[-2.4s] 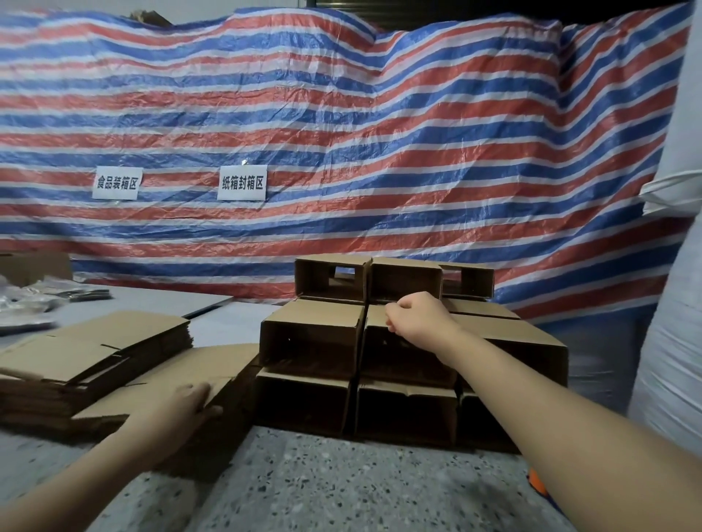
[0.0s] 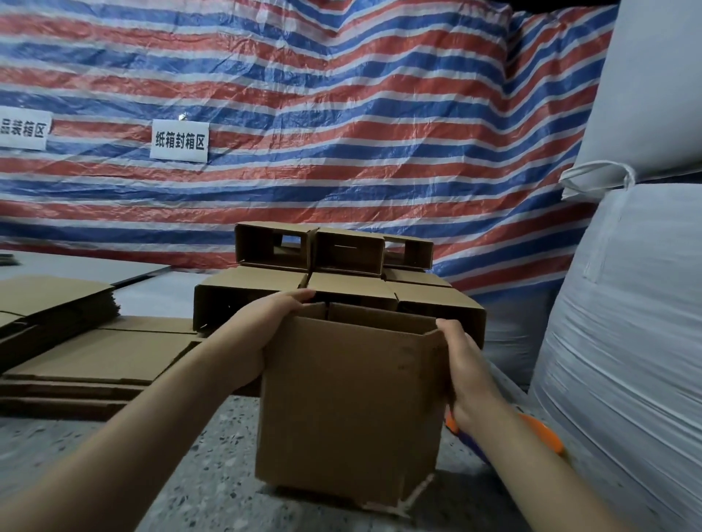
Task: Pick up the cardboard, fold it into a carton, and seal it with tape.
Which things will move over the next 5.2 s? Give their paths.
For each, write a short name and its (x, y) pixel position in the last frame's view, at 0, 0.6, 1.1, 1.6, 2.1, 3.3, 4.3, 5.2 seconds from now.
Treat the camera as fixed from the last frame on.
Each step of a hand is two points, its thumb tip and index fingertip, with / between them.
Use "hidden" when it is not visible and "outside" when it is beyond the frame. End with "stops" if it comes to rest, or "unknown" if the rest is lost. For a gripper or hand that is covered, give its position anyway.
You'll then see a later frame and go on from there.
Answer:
brown cardboard carton: (351, 406) (370, 418) (371, 421) (371, 421) (370, 422) (368, 428) (368, 438) (369, 438)
orange and blue tape dispenser: (524, 437) (524, 437) (524, 437) (524, 437) (524, 437) (524, 437) (524, 437) (500, 438)
left hand: (304, 313)/(321, 300) (301, 331)/(336, 357) (314, 339)/(333, 356) (325, 351)/(329, 334) (322, 355)/(336, 351) (319, 354)/(305, 315) (392, 372)/(390, 337) (403, 387)/(397, 347)
right hand: (435, 311)/(418, 326) (461, 327)/(408, 353) (459, 346)/(413, 367) (453, 349)/(411, 364) (432, 363)/(428, 338) (420, 376)/(436, 324) (434, 369)/(414, 358) (471, 431)/(502, 446)

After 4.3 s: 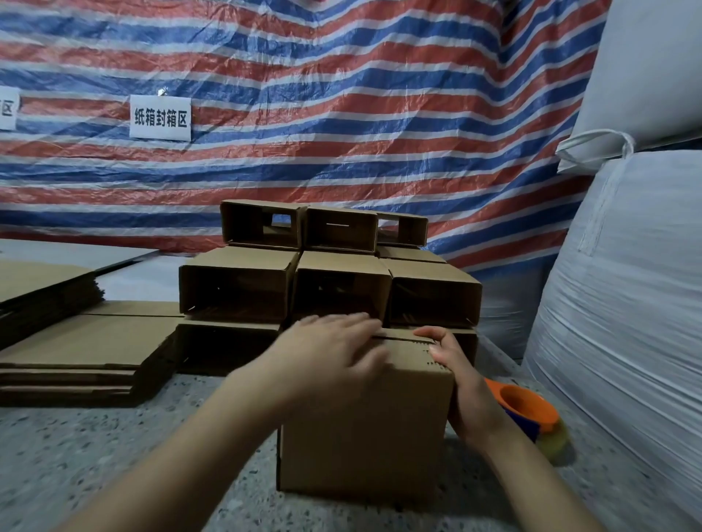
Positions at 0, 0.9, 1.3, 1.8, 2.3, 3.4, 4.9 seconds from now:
orange and blue tape dispenser: (524, 417) (496, 410) (493, 312) (422, 291) (419, 292) (427, 301) (412, 306)
left hand: (387, 347)/(384, 312) (398, 362)/(392, 323) (395, 360)/(389, 335) (356, 303)/(374, 308) (335, 276)/(353, 285) (282, 286)/(288, 309) (319, 335)/(317, 310)
right hand: (430, 343)/(409, 333) (467, 404)/(498, 418) (479, 278)/(493, 315) (399, 240)/(405, 275) (394, 244)/(395, 269) (376, 271)/(393, 281) (363, 278)/(387, 286)

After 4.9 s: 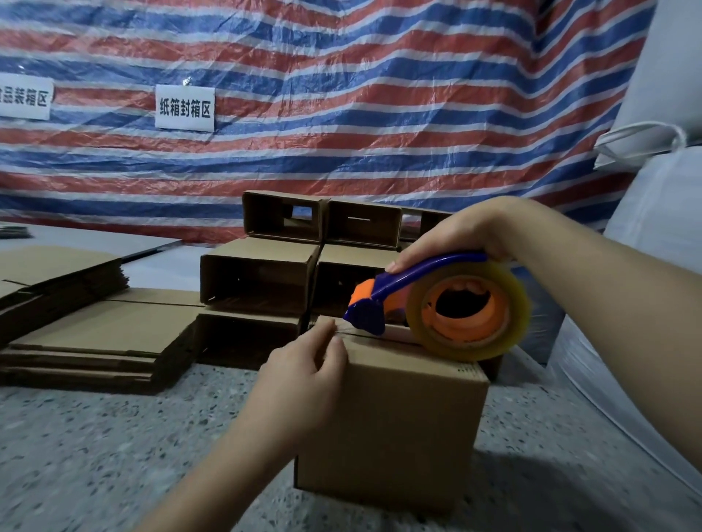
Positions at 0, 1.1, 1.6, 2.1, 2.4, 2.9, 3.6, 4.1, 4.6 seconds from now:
brown cardboard carton: (391, 417) (393, 415) (385, 413) (383, 411) (384, 411) (384, 411) (387, 414) (367, 414) (368, 431)
orange and blue tape dispenser: (448, 304) hidden (594, 369) (593, 376) (535, 404) (575, 432) stops
left hand: (342, 331)/(339, 304) (426, 376)/(395, 323) (498, 396)/(456, 314) (495, 398)/(475, 335) (496, 397)/(483, 330) (498, 396)/(482, 332) (423, 327)/(394, 263) (314, 342)/(320, 361) (280, 378)/(296, 396)

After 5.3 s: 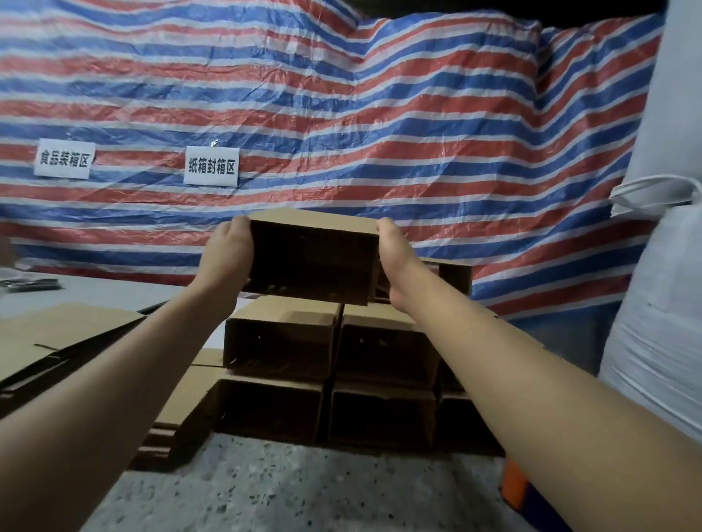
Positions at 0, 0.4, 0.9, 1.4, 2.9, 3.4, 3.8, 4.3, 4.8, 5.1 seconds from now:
brown cardboard carton: (315, 257) (293, 272) (294, 281) (293, 289) stops
brown cardboard carton: (189, 389) (189, 389) (189, 389) (189, 389) (141, 260) (254, 222) (393, 299) (402, 470) (401, 483) (409, 482)
left hand: (245, 217)/(263, 231) (239, 246)/(254, 260) (243, 253)/(256, 268) (220, 341)/(205, 331) (126, 276)/(126, 287) (216, 120)/(231, 160) (286, 179)/(312, 203) (309, 355)/(325, 379) (317, 352)/(307, 373) (347, 362)/(305, 367)
right hand: (375, 218)/(351, 235) (344, 238)/(341, 252) (346, 254)/(339, 269) (393, 269)/(379, 289) (388, 314)/(369, 340) (459, 178)/(442, 190) (531, 165)/(482, 199) (514, 367)/(486, 408) (496, 380)/(484, 420) (499, 382)/(501, 417)

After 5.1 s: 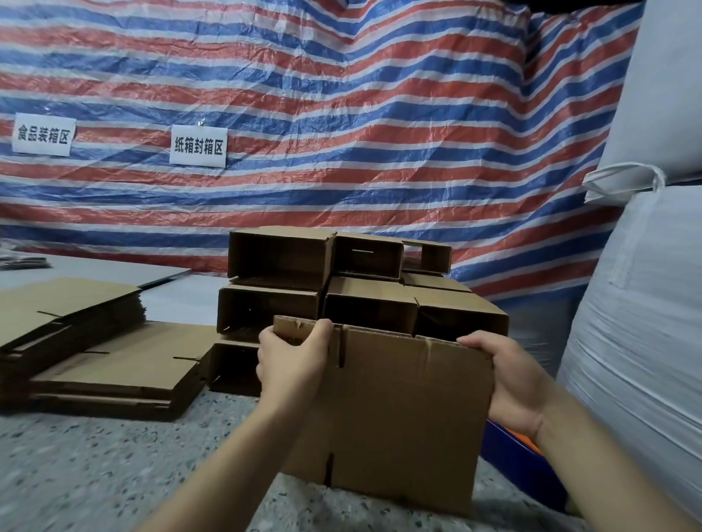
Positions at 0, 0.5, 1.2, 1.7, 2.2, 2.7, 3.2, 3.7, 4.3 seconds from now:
brown cardboard carton: (378, 415) (374, 423) (385, 424) (385, 427) (385, 429) (382, 429) (383, 436) (384, 440) (383, 442)
left hand: (328, 317)/(292, 325) (302, 314)/(340, 350) (324, 330)/(345, 361) (332, 358)/(338, 359) (320, 341)/(348, 362) (330, 357)/(322, 335) (333, 362)/(337, 343) (349, 356)/(363, 341) (420, 396)/(414, 351)
right hand: (455, 333)/(454, 360) (469, 351)/(432, 357) (479, 358)/(426, 370) (473, 365)/(425, 373) (438, 372)/(429, 383) (462, 352)/(437, 345) (438, 371)/(427, 354) (435, 370)/(432, 375) (488, 409)/(527, 431)

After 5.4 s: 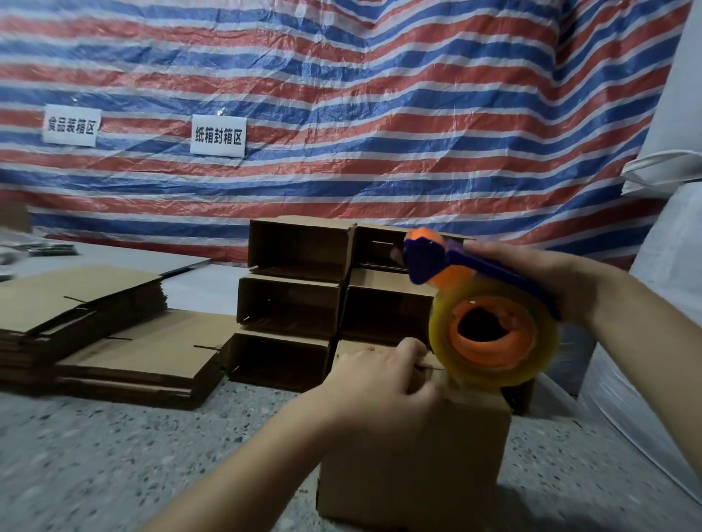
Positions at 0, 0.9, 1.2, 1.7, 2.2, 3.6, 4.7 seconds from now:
orange and blue tape dispenser: (480, 310) (463, 319) (489, 320) (458, 327) (451, 328) (491, 329) (590, 377)
left hand: (449, 377)/(433, 352) (379, 298)/(403, 312) (347, 306)/(360, 311) (327, 317)/(325, 352) (331, 354)/(325, 387) (369, 366)/(362, 334) (448, 406)/(413, 330)
right hand: (458, 251)/(452, 286) (435, 267)/(438, 302) (425, 244)/(435, 288) (401, 290)/(424, 303) (388, 301)/(414, 308) (429, 300)/(459, 305) (522, 342)/(546, 361)

